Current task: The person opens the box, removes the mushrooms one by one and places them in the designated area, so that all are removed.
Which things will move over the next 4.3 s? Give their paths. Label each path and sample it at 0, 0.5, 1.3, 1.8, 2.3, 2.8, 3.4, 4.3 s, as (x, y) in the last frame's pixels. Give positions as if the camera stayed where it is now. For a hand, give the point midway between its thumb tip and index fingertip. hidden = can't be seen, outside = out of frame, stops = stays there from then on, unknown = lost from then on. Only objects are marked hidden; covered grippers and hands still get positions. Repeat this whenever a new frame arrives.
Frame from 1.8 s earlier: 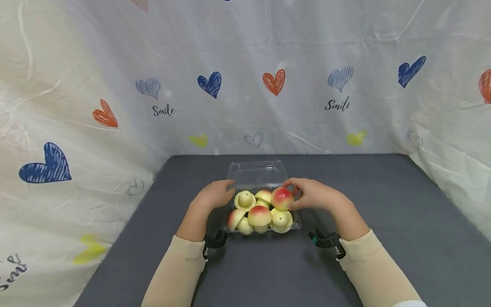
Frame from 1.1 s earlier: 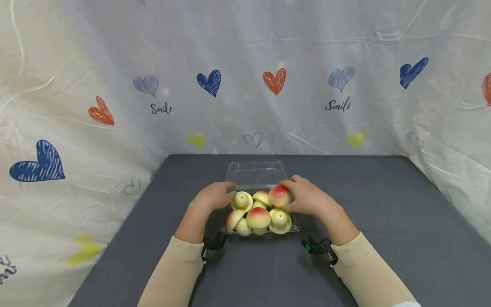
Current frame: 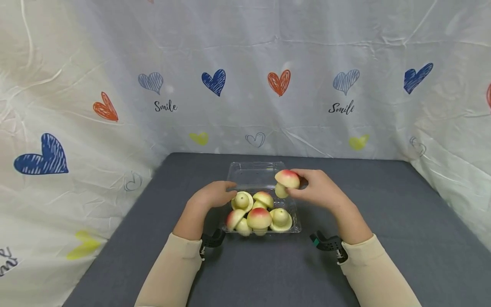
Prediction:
pale yellow mushroom with red-tipped cap: (286, 182) (293, 179) (305, 174) (310, 178) (310, 182) (308, 187) (305, 193) (304, 194)
right hand: (284, 186) (290, 181) (303, 174) (307, 176) (308, 180) (305, 185) (303, 191) (303, 198)

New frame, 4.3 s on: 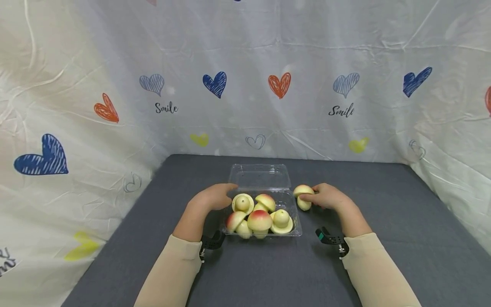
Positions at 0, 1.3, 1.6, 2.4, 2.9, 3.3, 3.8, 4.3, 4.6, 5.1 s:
pale yellow mushroom with red-tipped cap: (264, 204) (264, 204) (264, 204) (264, 204) (260, 202) (260, 203) (259, 202) (263, 200) (267, 196) (272, 193)
right hand: (303, 200) (295, 190) (284, 195) (265, 203) (262, 202) (261, 203) (260, 202) (264, 200) (267, 194) (271, 190)

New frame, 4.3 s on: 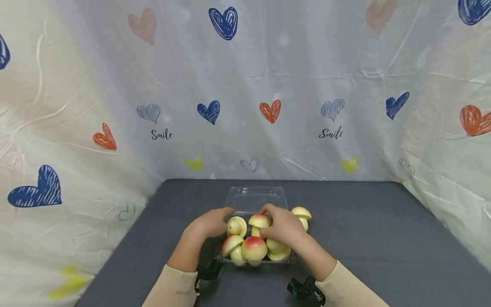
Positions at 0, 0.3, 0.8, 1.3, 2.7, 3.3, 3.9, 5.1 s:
pale yellow mushroom with red-tipped cap: (259, 224) (262, 221) (267, 218) (269, 215) (295, 197) (316, 199) (322, 202) (319, 215)
right hand: (260, 224) (262, 218) (266, 215) (268, 212) (295, 198) (313, 199) (318, 202) (321, 214)

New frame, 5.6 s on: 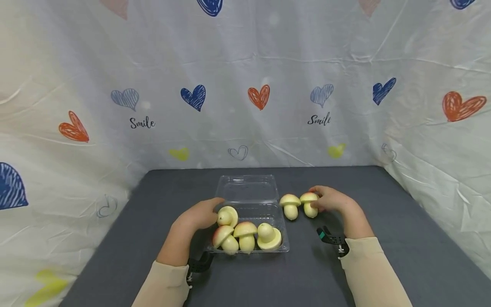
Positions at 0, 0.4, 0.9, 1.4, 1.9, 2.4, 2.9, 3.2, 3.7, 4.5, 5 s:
right hand: (309, 199) (312, 197) (309, 188) (298, 189) (286, 198) (275, 210) (269, 217) (268, 220) (266, 225) (266, 232) (268, 232)

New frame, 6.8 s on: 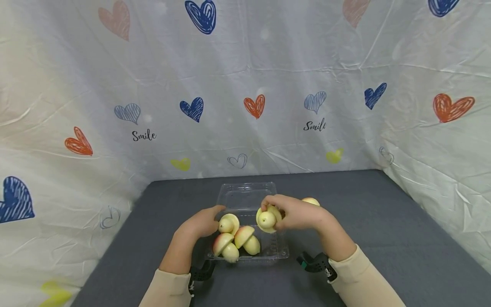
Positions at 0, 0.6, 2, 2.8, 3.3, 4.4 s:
pale yellow mushroom with red-tipped cap: (269, 219) (276, 213) (297, 204) (310, 199) (317, 197) (328, 200)
right hand: (269, 223) (274, 213) (295, 199) (311, 196) (317, 195) (324, 193)

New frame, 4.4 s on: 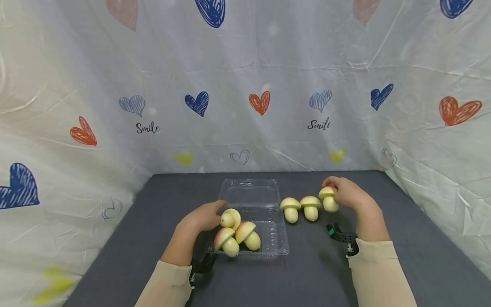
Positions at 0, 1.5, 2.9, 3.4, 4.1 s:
pale yellow mushroom with red-tipped cap: (330, 199) (330, 206) (330, 212) stops
right hand: (326, 192) (331, 200) (318, 189) (299, 195) (281, 203)

